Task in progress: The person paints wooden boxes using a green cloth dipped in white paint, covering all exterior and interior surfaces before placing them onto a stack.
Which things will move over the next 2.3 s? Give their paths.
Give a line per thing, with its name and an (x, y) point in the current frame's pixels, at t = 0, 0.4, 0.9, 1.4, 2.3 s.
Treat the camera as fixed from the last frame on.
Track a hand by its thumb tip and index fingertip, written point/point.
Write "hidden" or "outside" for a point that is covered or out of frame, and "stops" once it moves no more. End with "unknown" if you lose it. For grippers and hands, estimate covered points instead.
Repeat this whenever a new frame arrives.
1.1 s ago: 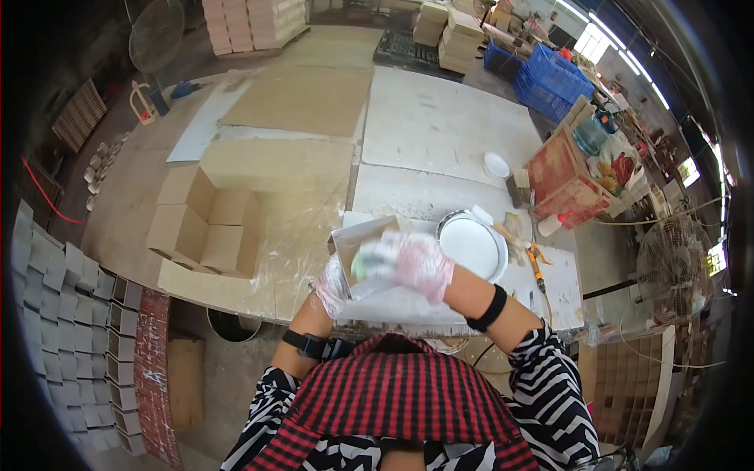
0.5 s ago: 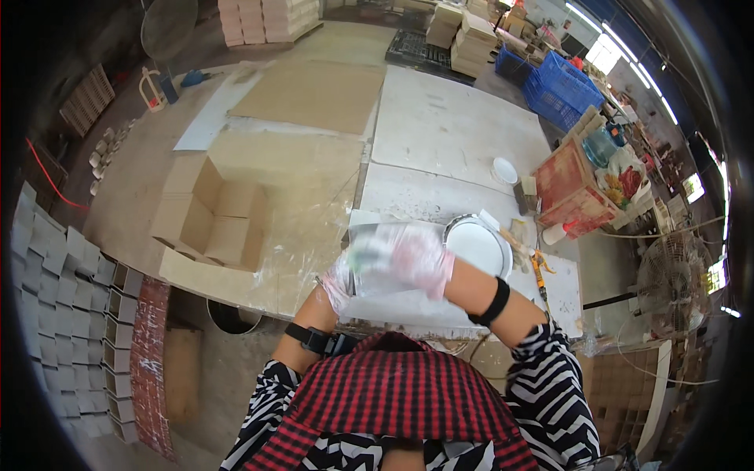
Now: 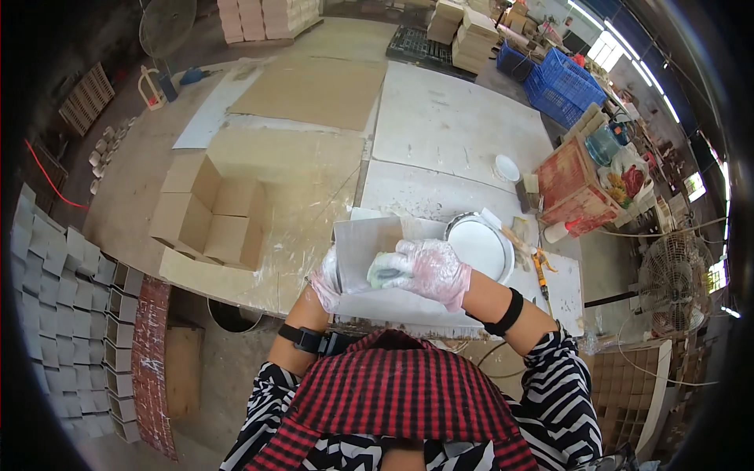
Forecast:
white-painted wooden box: (368, 254) (380, 258) (381, 264) (382, 263) (386, 269)
green cloth: (384, 272) (394, 263) (405, 214) (376, 234) (380, 196)
left hand: (378, 247)/(394, 232) (368, 229)/(393, 227) (363, 235)/(387, 233) (370, 235)/(396, 231) (379, 243)/(401, 240)
right hand: (405, 271)/(378, 263) (404, 270)/(389, 254) (404, 234)/(405, 217) (384, 264)/(369, 242) (382, 221)/(367, 206)

